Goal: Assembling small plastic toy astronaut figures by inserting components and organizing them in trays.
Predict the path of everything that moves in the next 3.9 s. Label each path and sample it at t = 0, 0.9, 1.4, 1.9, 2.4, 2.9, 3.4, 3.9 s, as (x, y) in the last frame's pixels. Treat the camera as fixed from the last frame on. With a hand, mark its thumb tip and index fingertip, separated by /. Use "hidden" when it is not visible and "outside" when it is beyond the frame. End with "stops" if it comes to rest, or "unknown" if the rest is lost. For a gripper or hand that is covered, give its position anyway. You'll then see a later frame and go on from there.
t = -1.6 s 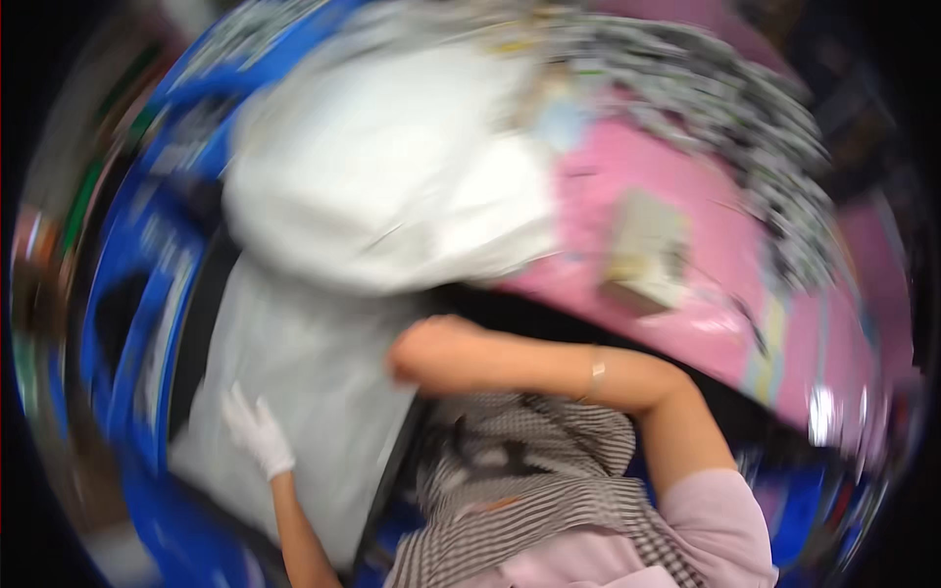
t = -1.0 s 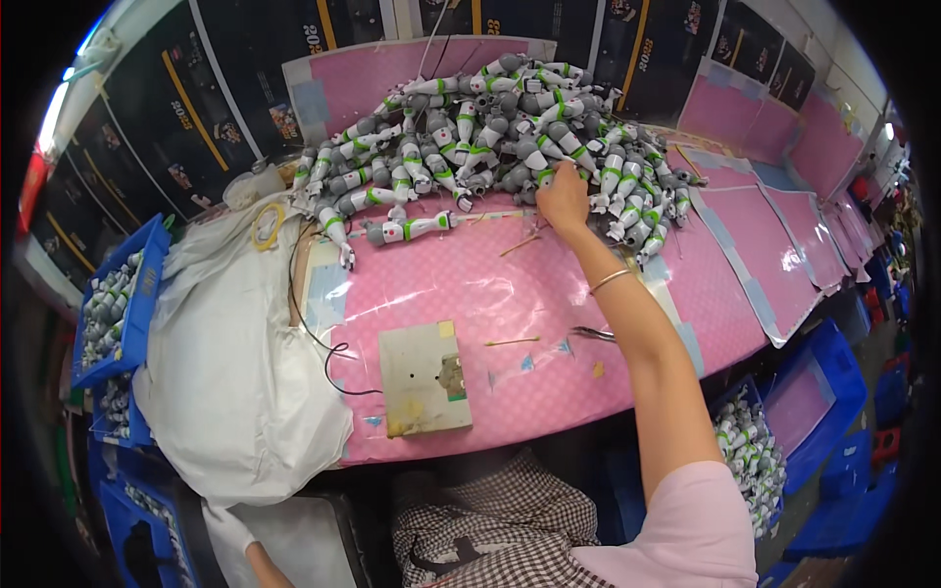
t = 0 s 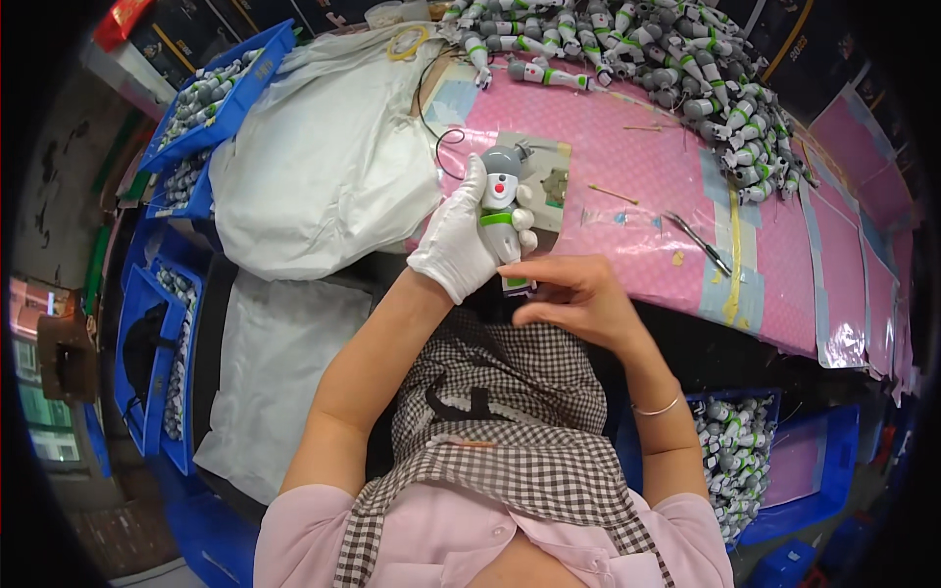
white, grey and green toy astronaut arm: (501, 218) (517, 262) (519, 239) (524, 246) (353, 312) (352, 314) (325, 333) (354, 317)
left hand: (470, 157)/(528, 167) (540, 256)/(534, 247) (528, 206)/(543, 219) (538, 227)/(545, 232) (342, 300)/(347, 306) (341, 298)/(346, 307) (329, 317)/(319, 330) (350, 307)/(355, 311)
right hand: (528, 291)/(520, 270) (581, 198)/(576, 200) (573, 191)/(572, 213) (609, 177)/(601, 193) (625, 193)/(626, 176) (626, 202)/(622, 194) (619, 204)/(616, 195) (621, 123)/(619, 118)

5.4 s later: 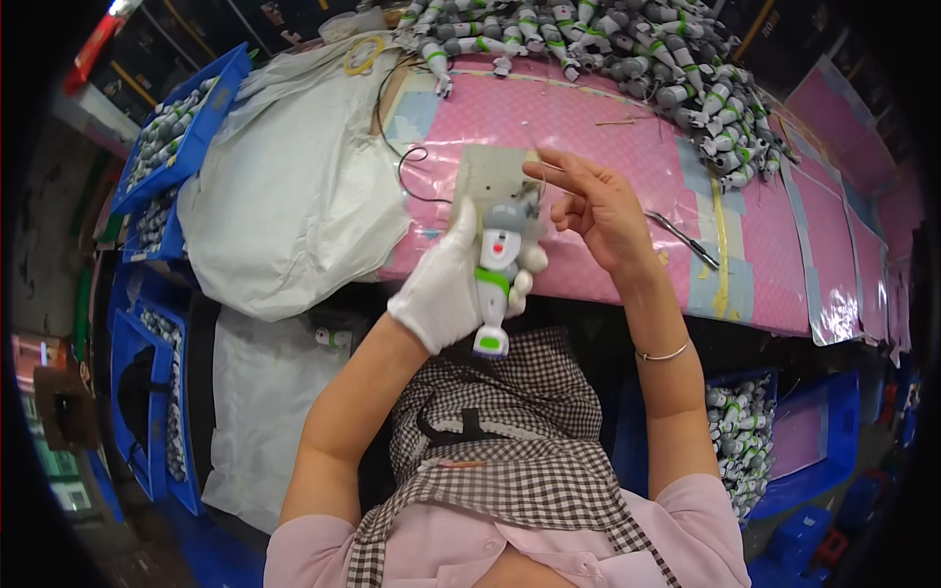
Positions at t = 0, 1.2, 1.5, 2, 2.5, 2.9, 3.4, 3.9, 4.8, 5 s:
white, grey and green toy astronaut arm: (496, 275) (485, 277) (482, 279) (474, 277) (480, 282) (478, 281) (480, 282) (481, 280) (286, 367) (327, 377)
left hand: (460, 198)/(536, 229) (497, 227)/(516, 243) (490, 225)/(517, 243) (437, 232)/(504, 254) (442, 239)/(498, 259) (440, 240)/(497, 262) (440, 242)/(495, 264) (442, 243)/(500, 263) (266, 349)/(269, 352) (309, 367)/(313, 370)
right hand: (567, 162)/(545, 159) (544, 203)/(545, 221) (557, 198)/(553, 216) (586, 222)/(585, 214) (509, 270)/(500, 260) (512, 259)/(503, 248) (512, 262)/(504, 250) (509, 268)/(501, 259) (612, 204)/(611, 184) (603, 206)/(603, 187)

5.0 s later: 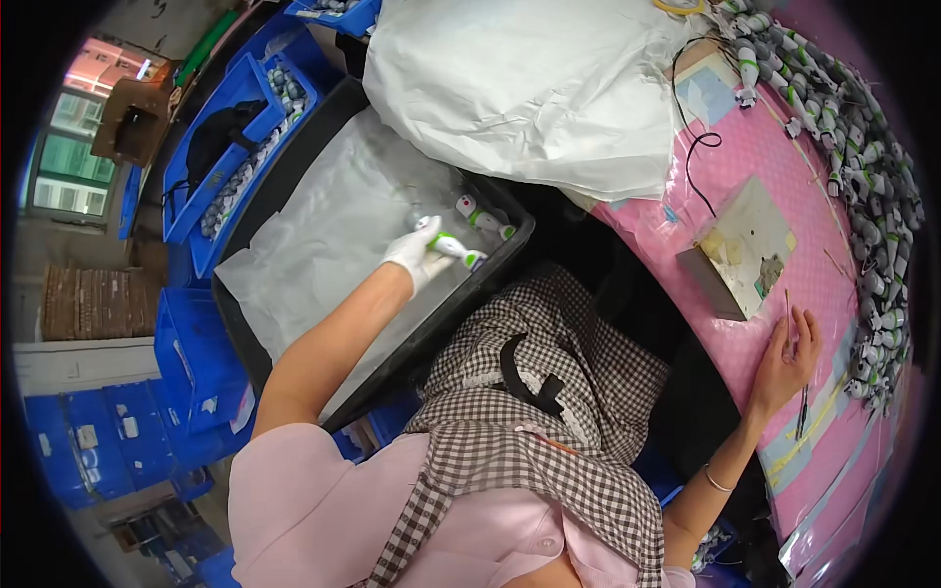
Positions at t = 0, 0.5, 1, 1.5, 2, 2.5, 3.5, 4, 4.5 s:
white, grey and green toy astronaut arm: (441, 240) (456, 235) (468, 230) stops
white, grey and green toy astronaut arm: hidden hidden (843, 129) (738, 211) (736, 235) (683, 326) (658, 363) (694, 306) (693, 306)
left hand: (432, 218)/(431, 224) (450, 217)/(454, 233) (436, 159)/(434, 172) (742, 145)/(746, 147) (732, 167)/(755, 188) (709, 244)/(737, 304) (697, 307)/(706, 365) (735, 316)/(731, 302) (739, 301)/(732, 298)
right hand: (788, 321)/(799, 307) (846, 256)/(853, 244) (834, 149)/(845, 154) (749, 315)/(779, 271) (695, 326)/(730, 301) (812, 291)/(795, 262) (760, 296)/(754, 295) (770, 290)/(759, 297) (760, 294)/(758, 295)

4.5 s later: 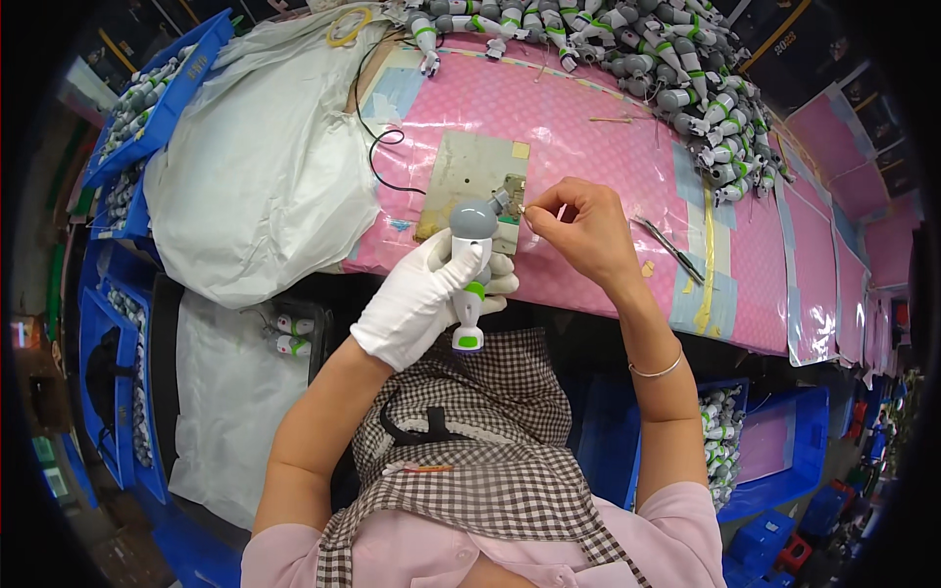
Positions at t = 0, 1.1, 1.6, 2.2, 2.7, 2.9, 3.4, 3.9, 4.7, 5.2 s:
white, grey and green toy astronaut arm: (470, 273) (246, 363) (312, 354) (290, 362) stops
white, grey and green toy astronaut arm: (426, 40) (444, 29) (574, 17) (390, 232) (398, 237) (427, 257) (352, 233) (432, 218) stops
thin wooden stick: (587, 208) (587, 208) (587, 208) (587, 208) (587, 208) (587, 208) (587, 208) (484, 215) (470, 210) (478, 206)
left hand: (483, 243)/(497, 240) (220, 357)/(222, 355) (295, 349)/(302, 355) (337, 193)/(372, 180) (347, 176)/(403, 170) (372, 188)/(437, 193) (324, 199)/(345, 183) (424, 216)/(399, 207) (422, 212)/(410, 210) (433, 212)/(414, 205)
right hand: (534, 209)/(537, 210) (437, 57)/(446, 36) (579, 49)/(555, 31) (428, 279)/(409, 222) (446, 316)/(434, 275) (528, 192)/(503, 193) (603, 184)/(603, 174) (493, 230)/(494, 216) (472, 220)/(478, 219) (475, 224)/(481, 220)

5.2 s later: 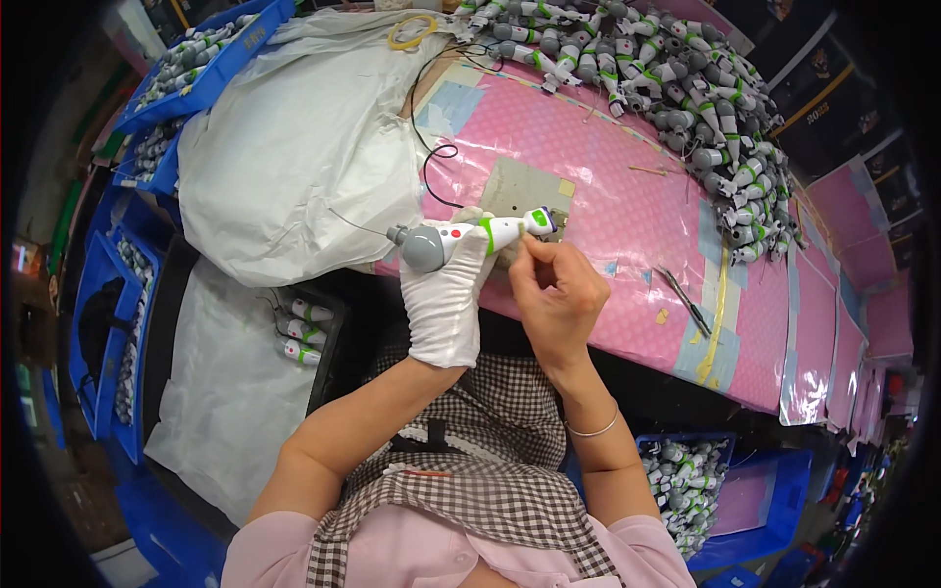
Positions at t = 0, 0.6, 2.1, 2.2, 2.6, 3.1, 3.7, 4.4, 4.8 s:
white, grey and green toy astronaut arm: (482, 235) (484, 244) (499, 347) (496, 342) (500, 295) (495, 290) (176, 72) hidden hidden
white, grey and green toy astronaut arm: (534, 59) (534, 59) (534, 59) (534, 59) (534, 59) (534, 59) (534, 59) (537, 68) (563, 134)
thin wooden stick: (523, 235) (517, 242) (621, 242) stops
left hand: (480, 233)/(460, 223) (482, 251)/(461, 233) (535, 355)/(527, 337) (537, 356)/(526, 333) (521, 261)/(538, 268) (507, 256)/(524, 258) (174, 67)/(186, 64) (437, 110)/(452, 105) (543, 96)/(546, 100)
right hand: (516, 252)/(524, 249) (516, 258)/(522, 256) (584, 241)/(567, 241) (578, 243)/(564, 246) (566, 241)/(561, 264) (567, 228)/(568, 252) (671, 291)/(666, 281) (553, 82)/(571, 82) (594, 177)/(600, 170)

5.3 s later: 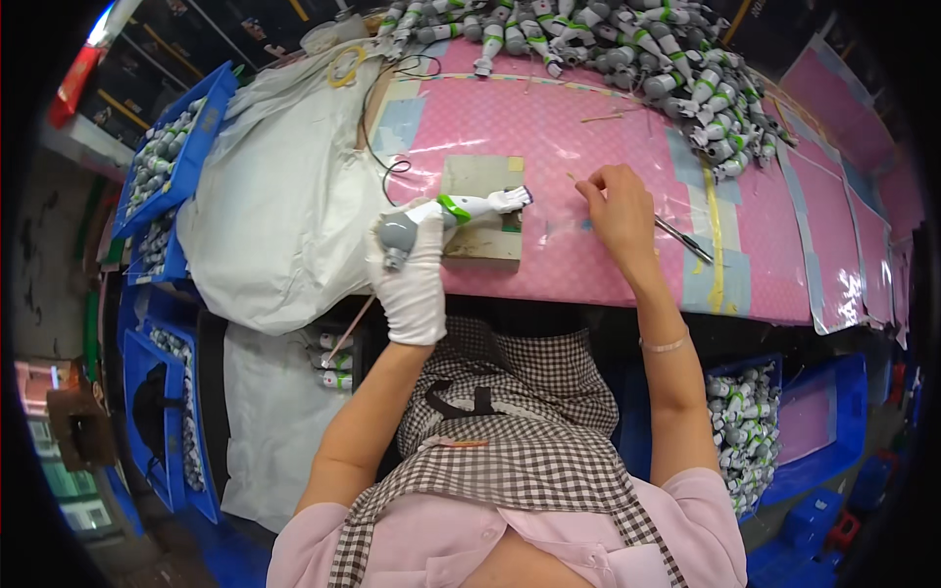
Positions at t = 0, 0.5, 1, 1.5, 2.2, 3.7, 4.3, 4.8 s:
white, grey and green toy astronaut arm: (451, 212) (449, 210) (425, 189) (462, 226) stops
thin wooden stick: (581, 187) (487, 205) (534, 202) (585, 200) hidden (456, 225) stops
left hand: (428, 217)/(409, 210) (429, 218)/(411, 216) (370, 145)/(414, 129) (416, 178)/(481, 170) (420, 173)/(474, 198) (406, 197)/(457, 205) stops
right hand: (584, 182)/(598, 180) (490, 220)/(493, 212) (592, 178)/(591, 172) (518, 284)/(510, 265) (544, 203)/(550, 198) (468, 242)/(471, 231) stops

